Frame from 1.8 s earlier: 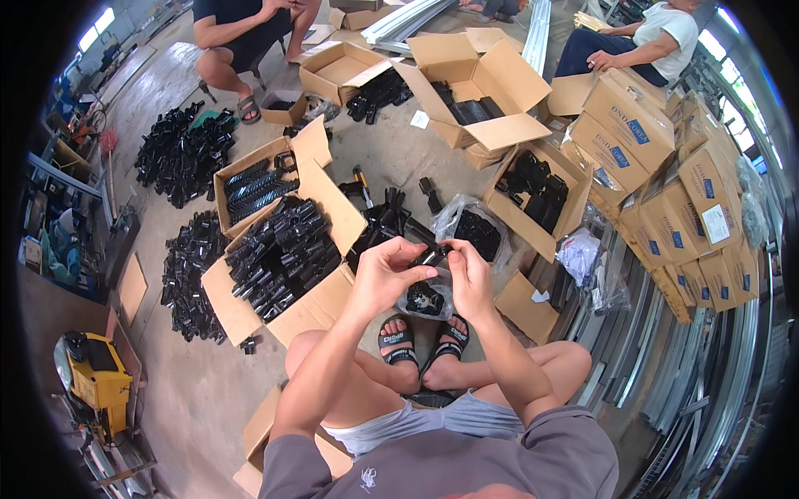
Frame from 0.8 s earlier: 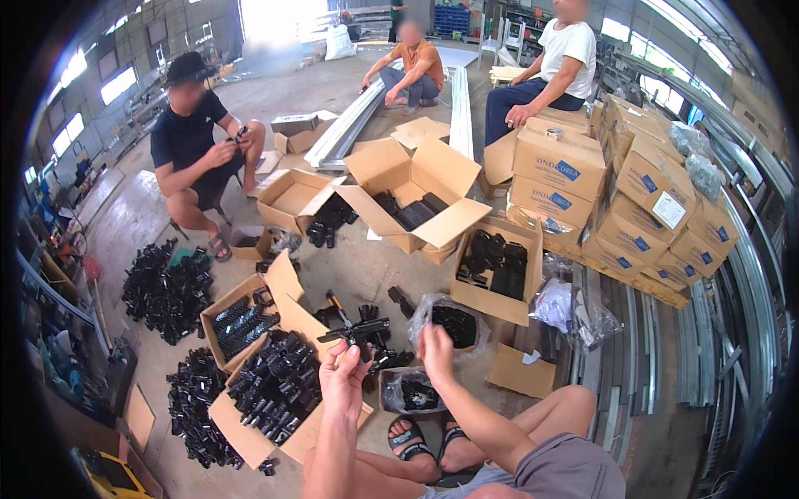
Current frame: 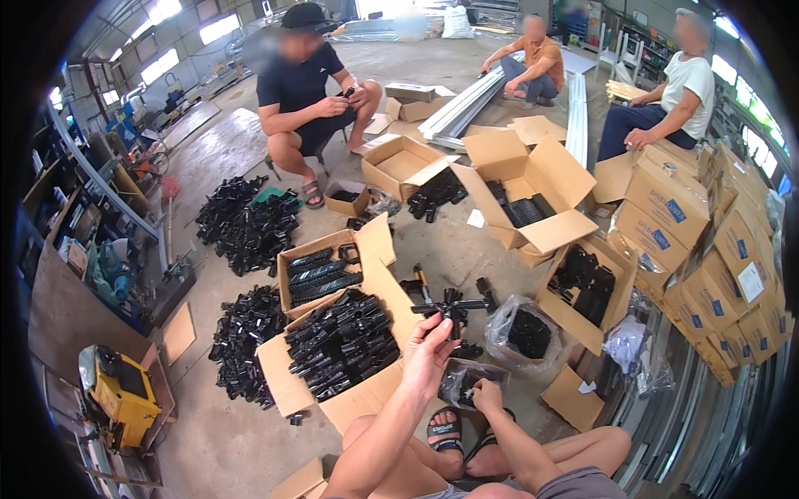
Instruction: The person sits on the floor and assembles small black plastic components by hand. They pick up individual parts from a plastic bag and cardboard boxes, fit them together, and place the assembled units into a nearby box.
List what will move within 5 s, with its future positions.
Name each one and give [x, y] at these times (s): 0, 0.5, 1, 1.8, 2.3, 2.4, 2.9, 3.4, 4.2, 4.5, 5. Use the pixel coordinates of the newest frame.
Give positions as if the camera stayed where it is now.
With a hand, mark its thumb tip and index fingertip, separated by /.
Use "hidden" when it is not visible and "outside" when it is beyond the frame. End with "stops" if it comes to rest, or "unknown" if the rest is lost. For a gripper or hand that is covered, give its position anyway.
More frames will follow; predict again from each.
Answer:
left hand: [446, 324]/[441, 317] [448, 330]/[443, 323] [451, 334]/[445, 325] [455, 334]/[447, 322] [451, 334]/[441, 323] [452, 333]/[443, 323] [452, 335]/[441, 326] [454, 334]/[443, 324] [459, 336]/[449, 324] stops
right hand: [473, 389]/[476, 388] [476, 390]/[479, 388] [479, 373]/[479, 370] [473, 327]/[473, 320] [468, 328]/[469, 321] [468, 329]/[470, 323] [466, 326]/[467, 318] [468, 323]/[466, 318] [472, 329]/[476, 324] stops

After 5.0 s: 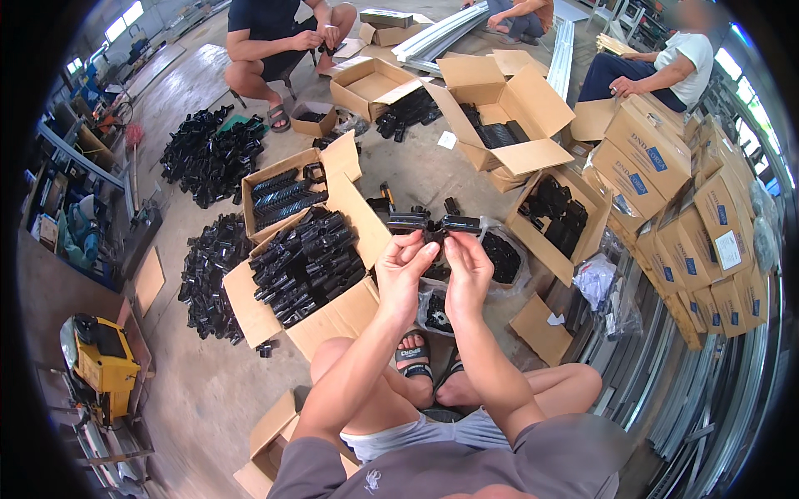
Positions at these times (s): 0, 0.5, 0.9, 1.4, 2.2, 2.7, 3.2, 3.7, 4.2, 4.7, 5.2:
black metal pipe joint assembly: [433, 227] [430, 229] [430, 230] [377, 213] [390, 225] [394, 227] [437, 254] [444, 256] [445, 258] [456, 280] [454, 283]
black metal clamp half: [451, 205] [451, 205] [451, 205] [451, 205] [456, 210] [448, 193] [461, 255] [467, 261] [471, 262] [475, 281] [472, 282]
left hand: [432, 248]/[421, 236] [427, 249]/[418, 235] [427, 250]/[416, 236] [372, 230]/[371, 219] [404, 242]/[385, 219] [412, 244]/[397, 218] [440, 282]/[437, 258] [447, 288]/[443, 266] [449, 284]/[446, 267] [459, 294]/[452, 257] [461, 301]/[458, 278]
right hand: [447, 242]/[449, 232] [442, 241]/[447, 233] [443, 243]/[446, 237] [482, 239]/[479, 240] [459, 230]/[464, 229] [451, 213]/[445, 213] [479, 265]/[473, 244] [484, 263]/[477, 246] [478, 269]/[472, 250] [478, 283]/[473, 266] [477, 291]/[474, 264]

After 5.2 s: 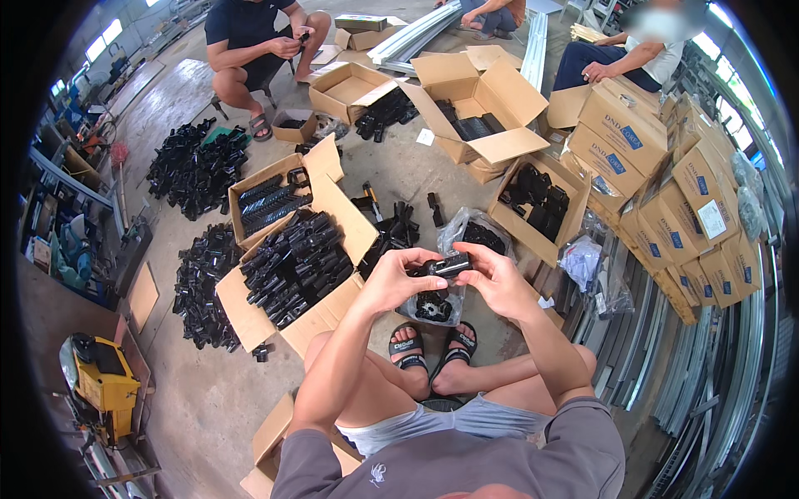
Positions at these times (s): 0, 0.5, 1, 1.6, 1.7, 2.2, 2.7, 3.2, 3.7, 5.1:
black metal pipe joint assembly: [438, 267] [439, 271] [440, 272] [442, 270] [441, 269] [440, 271] [438, 272] [429, 265] [417, 254] [423, 263]
black metal clamp half: [453, 262] [452, 266] [454, 266] [454, 263] [454, 261] [451, 263] [448, 266] [442, 259] [428, 248] hidden
left hand: [446, 284]/[441, 263] [444, 286]/[440, 265] [444, 286]/[440, 265] [447, 282]/[444, 265] [446, 279]/[446, 265] [444, 283]/[447, 271] [443, 286]/[440, 272] [431, 278]/[424, 257] [420, 265]/[413, 242] [430, 275]/[426, 254]
right hand: [461, 273]/[456, 248] [458, 277]/[456, 251] [460, 278]/[459, 255] [461, 272]/[458, 253] [459, 272]/[457, 250] [459, 269]/[457, 252] [458, 269]/[454, 255] [486, 242]/[473, 231] [486, 251]/[488, 251] [436, 255]/[437, 251]

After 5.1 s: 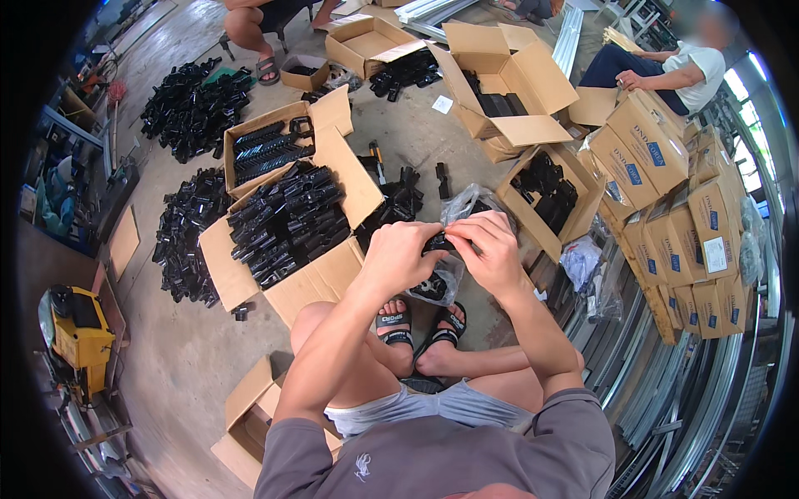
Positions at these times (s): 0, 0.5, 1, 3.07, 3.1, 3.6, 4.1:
black metal pipe joint assembly: [437, 242] [435, 245] [446, 234] [437, 200] stops
black metal clamp half: hidden hidden [459, 227] [445, 197] stops
left hand: [442, 256]/[440, 232] [441, 257]/[441, 233] [450, 245]/[447, 224] [430, 220]/[426, 198] [430, 220]/[426, 198] [426, 220]/[420, 194] [426, 219]/[419, 194]
right hand: [454, 236]/[455, 232] [459, 245]/[458, 233] [466, 239]/[466, 210] [466, 226]/[469, 220] [465, 227]/[467, 222] [451, 223]/[452, 212] [443, 218]/[442, 209]

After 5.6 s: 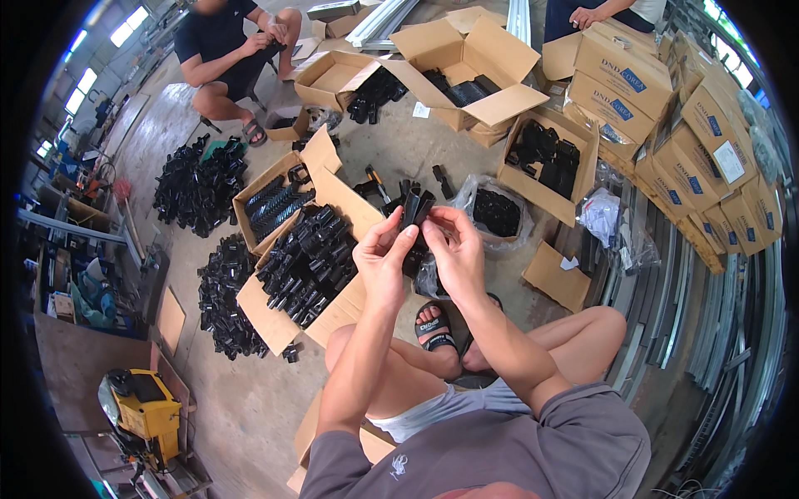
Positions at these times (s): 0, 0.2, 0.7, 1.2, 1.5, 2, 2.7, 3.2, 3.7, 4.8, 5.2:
black metal pipe joint assembly: [415, 211] [415, 210] [416, 210] [416, 211] [427, 211] [449, 221] [450, 229] [452, 230] [437, 223] [433, 236] [413, 241]
black metal clamp half: [423, 206] [424, 205] [425, 206] [425, 206] [434, 206] [459, 206] [461, 223] [462, 225] [452, 213] [453, 224] [452, 224]
left hand: [412, 229]/[399, 207] [412, 229]/[400, 208] [412, 230]/[399, 208] [416, 230]/[403, 208] [424, 229]/[415, 209] [445, 261]/[435, 233] [452, 266]/[447, 249] [452, 270]/[446, 247] [424, 253]/[419, 226] [426, 258]/[424, 235] [434, 261]/[425, 238]
right hand: [426, 226]/[428, 215] [428, 224]/[429, 216] [427, 226]/[427, 220] [432, 221]/[429, 213] [429, 223]/[423, 224] [453, 216]/[445, 222] [456, 237]/[459, 231] [456, 238]/[459, 229] [513, 211]/[514, 212] [481, 199]/[480, 194] [441, 243]/[441, 238]

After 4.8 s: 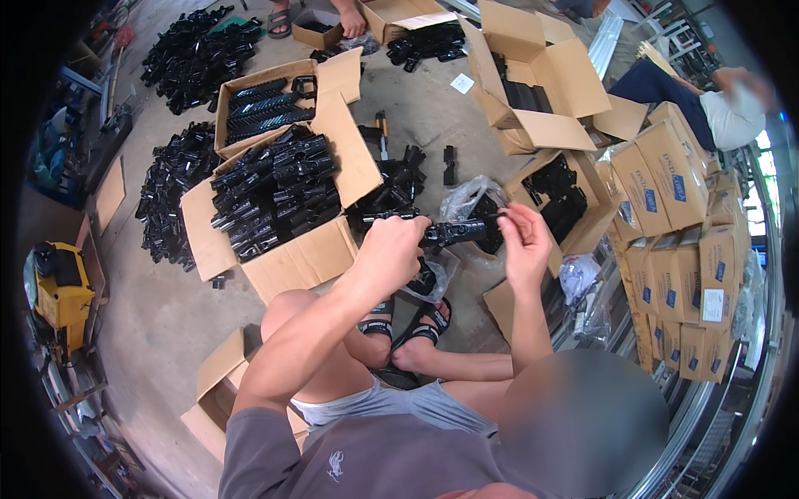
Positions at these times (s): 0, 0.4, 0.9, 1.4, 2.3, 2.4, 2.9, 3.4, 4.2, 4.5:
black metal pipe joint assembly: [434, 232] [413, 230] [440, 240] [444, 185] [425, 151] [431, 150] [425, 151] [426, 146] [431, 159] [433, 163]
black metal clamp half: [462, 231] [463, 232] [465, 234] [463, 182] [446, 148] [452, 148] [446, 148] [446, 143] [452, 157] [455, 161]
left hand: [415, 252]/[425, 226] [423, 260]/[428, 234] [426, 261]/[425, 230] [423, 216]/[417, 196] [411, 193]/[411, 175] [415, 194]/[416, 175] [411, 195]/[409, 180] [413, 193]/[407, 173] [418, 205]/[406, 180] [422, 210]/[406, 182]
right hand: [500, 219]/[501, 212] [445, 250]/[448, 245] [498, 240]/[500, 237] [418, 272]/[418, 268] [408, 283]/[413, 276] [408, 283]/[413, 276] [419, 258]/[417, 252] [465, 213]/[466, 201] [436, 194]/[445, 184] [446, 196]/[448, 186]

